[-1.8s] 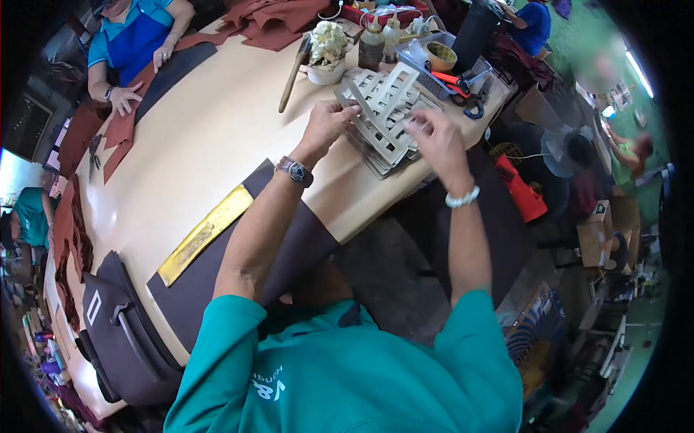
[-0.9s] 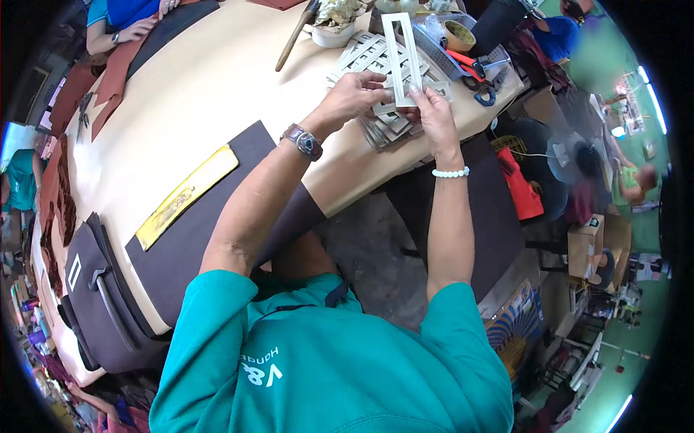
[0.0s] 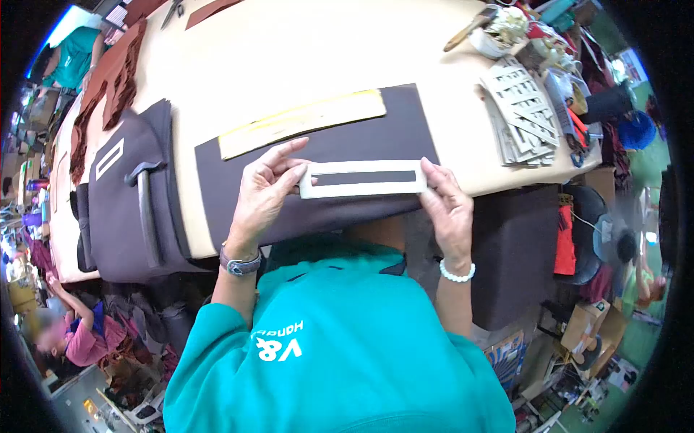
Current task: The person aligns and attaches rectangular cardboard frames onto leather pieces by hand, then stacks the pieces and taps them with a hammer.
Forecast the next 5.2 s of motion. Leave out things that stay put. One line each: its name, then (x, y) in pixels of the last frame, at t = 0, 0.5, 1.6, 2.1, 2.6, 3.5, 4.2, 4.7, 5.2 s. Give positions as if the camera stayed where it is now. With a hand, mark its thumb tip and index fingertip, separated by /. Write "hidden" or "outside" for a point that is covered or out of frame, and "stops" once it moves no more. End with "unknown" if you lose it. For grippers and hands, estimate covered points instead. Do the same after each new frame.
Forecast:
white rectangular cardboard frame: (363, 179) (308, 150) (297, 150) (297, 150) (290, 150) (301, 147) (301, 147) (295, 149) (104, 235)
yellow template strip: (303, 121) (303, 121) (303, 121) (303, 121) (303, 121) (303, 121) (315, 109) (438, 83) (438, 83)
dark leather piece: (325, 162) (325, 162) (325, 162) (325, 162) (325, 162) (325, 162) (325, 162) (312, 171) (133, 257)
left hand: (304, 166)/(306, 140) (226, 133)/(229, 111) (251, 164)/(241, 117) (250, 164)/(241, 120) (251, 173)/(258, 160) (259, 190)/(265, 166) (240, 198)/(217, 176) (234, 195)/(219, 180) (89, 311)/(71, 302)
right hand: (421, 187)/(426, 158) (354, 132)/(368, 107) (354, 132)/(369, 110) (352, 134)/(368, 113) (322, 134)/(329, 130) (268, 187)/(265, 157) (293, 138)/(289, 117) (421, 131)/(444, 123) (209, 120)/(212, 116)

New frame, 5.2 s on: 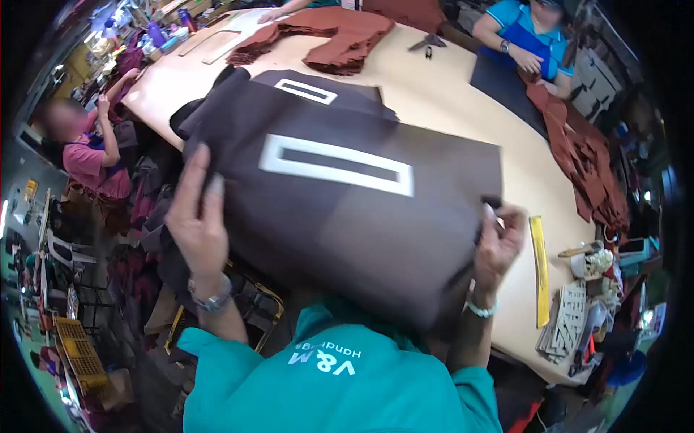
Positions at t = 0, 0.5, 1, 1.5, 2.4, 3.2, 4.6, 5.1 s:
white rectangular cardboard frame: (337, 165) (287, 78) (299, 92) (291, 90) stops
dark leather piece: (342, 211) (280, 158) (284, 153) (287, 142) stops
dark leather piece: hidden hidden hidden hidden hidden (494, 424) hidden (528, 293)
left hand: (213, 180)/(204, 147) (220, 78)/(224, 59) (266, 79)/(260, 64) (332, 99)/(314, 85) (332, 97)/(319, 86) (398, 227)/(408, 195) unknown
right hand: (488, 209)/(496, 211) (359, 120)/(369, 101) (355, 120)/(366, 113) (354, 150)/(356, 115) (345, 156)/(349, 125) (517, 395)/(523, 398) unknown

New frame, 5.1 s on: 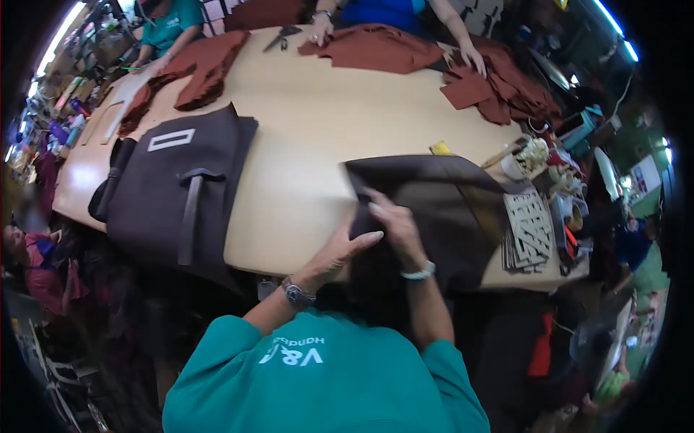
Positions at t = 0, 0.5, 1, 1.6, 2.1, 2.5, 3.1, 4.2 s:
yellow template strip: (440, 148) (440, 148) (440, 148) (440, 148) (467, 188) (464, 155) (364, 198) (367, 190)
dark leather piece: (428, 222) (339, 230) (353, 217) (356, 224) (360, 233) stops
left hand: (371, 229)/(365, 205) (251, 249)/(230, 217) (371, 255)/(364, 219) (394, 290)/(404, 241) (382, 296)/(399, 250) (388, 302)/(403, 257) (348, 240)/(332, 197) (320, 222)/(308, 196)
right hand: (383, 207)/(371, 206) (386, 235)/(407, 209) (438, 242)/(451, 229) (440, 226)/(454, 214) (471, 195)/(488, 182) (465, 183)/(487, 158) (409, 222)/(436, 199) (426, 219)/(432, 208)

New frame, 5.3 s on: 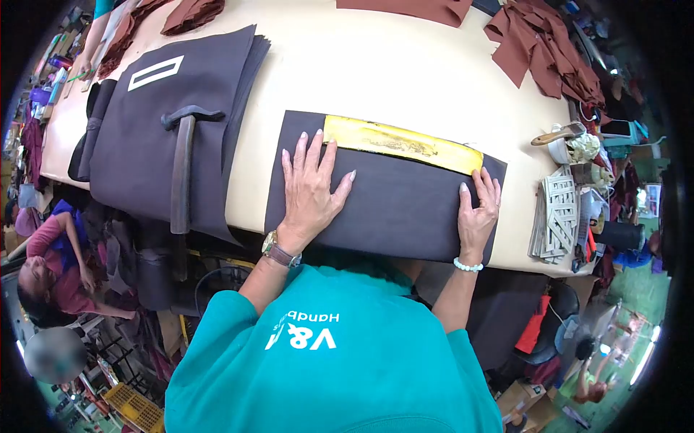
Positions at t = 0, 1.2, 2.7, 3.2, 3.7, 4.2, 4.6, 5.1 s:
white rectangular cardboard frame: hidden hidden hidden hidden (592, 206) (410, 174) stops
left hand: (348, 175)/(332, 141) (351, 174)/(337, 142) (373, 164)/(369, 144) (377, 164)/(379, 141) (374, 164)/(375, 140) (354, 133)/(356, 132) (354, 157)/(355, 131) (356, 161)/(358, 129)
right hand: (465, 188)/(475, 172) (466, 182)/(479, 170) (537, 197)/(548, 196) (561, 224)/(561, 230) (597, 252)/(605, 245) (462, 190)/(472, 172) (456, 185)/(467, 168) (456, 183)/(470, 168)

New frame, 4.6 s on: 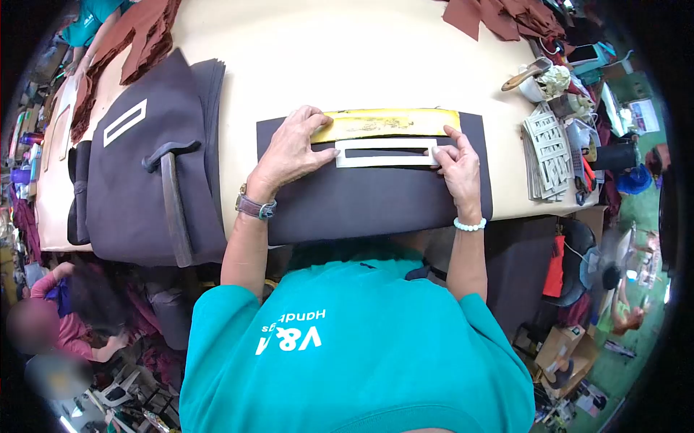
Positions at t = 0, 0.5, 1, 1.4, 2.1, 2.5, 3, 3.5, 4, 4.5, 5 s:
white rectangular cardboard frame: (386, 153) (387, 152) (384, 153) (382, 153) (378, 149) (378, 149) (378, 149) (378, 149) (380, 150) (81, 196) (122, 119)
yellow template strip: (385, 123) (385, 123) (385, 123) (385, 123) (385, 123) (385, 123) (385, 123) (395, 116) (519, 158) stops
dark leather piece: (374, 189) (374, 189) (374, 189) (374, 189) (374, 189) (374, 189) (374, 189) (374, 189) (373, 176) (140, 224) (163, 188)
left hand: (332, 148)/(326, 123) (335, 151)/(328, 121) (336, 153)/(330, 124) (336, 153)/(330, 124) (334, 181)/(349, 155) (329, 181)/(348, 155) (328, 187)/(332, 161) (303, 171)/(272, 143) (297, 182)/(279, 155) (44, 272)/(18, 264) (88, 154)/(83, 140)
right hand: (437, 149)/(444, 129) (437, 147)/(447, 129) (436, 147)/(453, 131) (436, 146)/(452, 131) (333, 185)/(358, 141) (406, 164)/(438, 138) (412, 179)/(431, 155) (403, 134)/(399, 112) (474, 172)/(483, 172) (200, 133)/(179, 66) (172, 115)/(175, 86)

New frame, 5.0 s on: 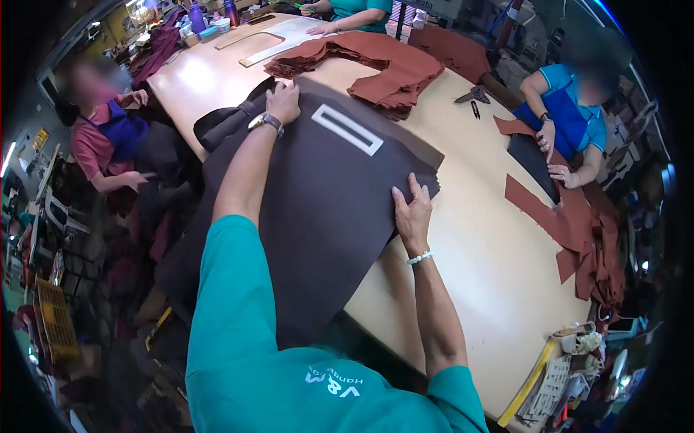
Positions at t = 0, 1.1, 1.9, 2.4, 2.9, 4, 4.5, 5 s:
white rectangular cardboard frame: (347, 129) (358, 140) stops
dark leather piece: (314, 206) (336, 191) stops
dark leather piece: outside outside outside outside outside outside (516, 358) (438, 341)
left hand: (289, 105)/(296, 90) (369, 140)/(352, 121) (351, 141)/(361, 133) (354, 126)/(366, 108) (444, 322)/(460, 296) (454, 335)/(472, 310) (485, 354)/(491, 334) (392, 329)/(393, 301)
right hand: (397, 188)/(413, 171) (384, 222)/(398, 182) (389, 206)/(389, 192) (532, 410)/(542, 413) outside outside (519, 350)/(516, 332) (457, 348)/(487, 330)

